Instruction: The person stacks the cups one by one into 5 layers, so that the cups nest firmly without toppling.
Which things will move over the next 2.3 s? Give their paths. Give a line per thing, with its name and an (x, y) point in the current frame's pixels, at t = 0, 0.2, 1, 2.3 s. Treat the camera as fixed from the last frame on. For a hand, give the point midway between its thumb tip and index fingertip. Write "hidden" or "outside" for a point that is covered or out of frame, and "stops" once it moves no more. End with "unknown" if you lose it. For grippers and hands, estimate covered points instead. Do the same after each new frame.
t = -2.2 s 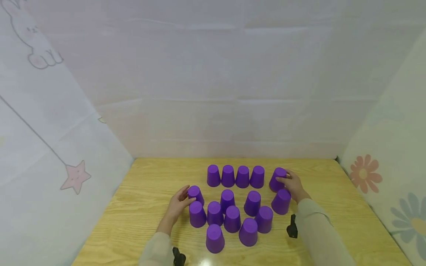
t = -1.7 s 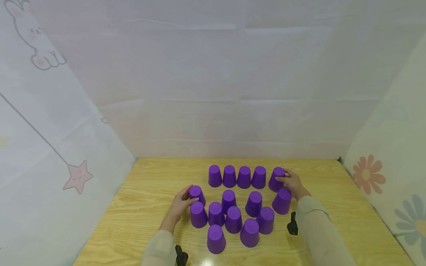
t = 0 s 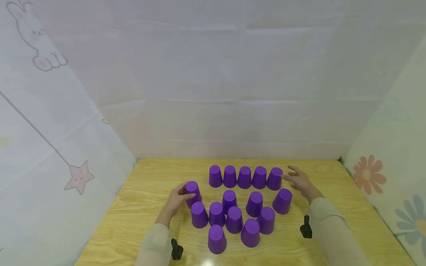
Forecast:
purple cup: (193, 194) (191, 190) (190, 172) (215, 157)
left hand: (187, 188) (187, 184) (184, 166) (209, 151)

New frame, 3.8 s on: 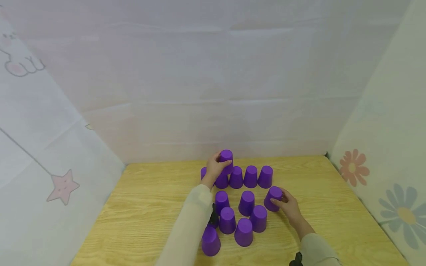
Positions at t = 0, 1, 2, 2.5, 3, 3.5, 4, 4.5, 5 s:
purple cup: (273, 199) (273, 200) (272, 185) (267, 175) (265, 168) (258, 163) (251, 161) (249, 162) (246, 162)
left hand: (222, 156) (221, 155) (199, 151) (190, 160) (180, 179) (178, 195) (178, 202) (182, 206) (183, 211)
right hand: (268, 193) (268, 194) (268, 180) (262, 170) (261, 162) (253, 158) (246, 155) (243, 156) (241, 157)

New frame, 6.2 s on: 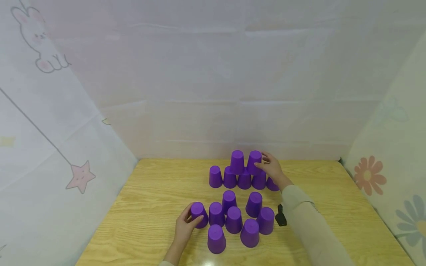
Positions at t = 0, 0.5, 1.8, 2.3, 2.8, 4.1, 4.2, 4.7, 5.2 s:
purple cup: (199, 215) (196, 214) (194, 187) (201, 175) (210, 165) (220, 160) stops
left hand: (193, 209) (190, 208) (188, 181) (196, 169) (206, 159) (216, 153) stops
right hand: (253, 157) (256, 160) (265, 186) (267, 198) (264, 206) (260, 214) stops

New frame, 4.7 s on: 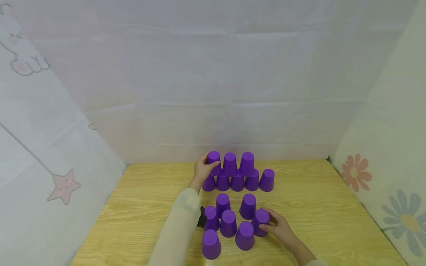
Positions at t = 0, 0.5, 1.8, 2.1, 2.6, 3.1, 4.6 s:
purple cup: (260, 222) (261, 223) (267, 209) (269, 203) (271, 192) (272, 179) (266, 165)
left hand: (209, 157) (209, 159) (196, 165) (198, 173) (196, 189) (193, 201) (201, 231)
right hand: (255, 217) (255, 217) (262, 202) (264, 196) (265, 185) (267, 173) (260, 159)

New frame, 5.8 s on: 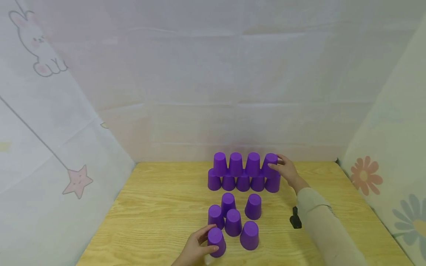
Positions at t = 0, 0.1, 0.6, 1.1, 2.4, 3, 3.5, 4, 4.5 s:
purple cup: (216, 242) (216, 242) (216, 242) (215, 238) (218, 217) (218, 197) (225, 178) (232, 163) (237, 155)
left hand: (211, 235) (211, 235) (210, 235) (209, 231) (213, 208) (213, 188) (221, 170) (229, 156) (234, 146)
right hand: (267, 160) (267, 160) (269, 163) (272, 169) (261, 208) (253, 219) (246, 225) (243, 227) (244, 228)

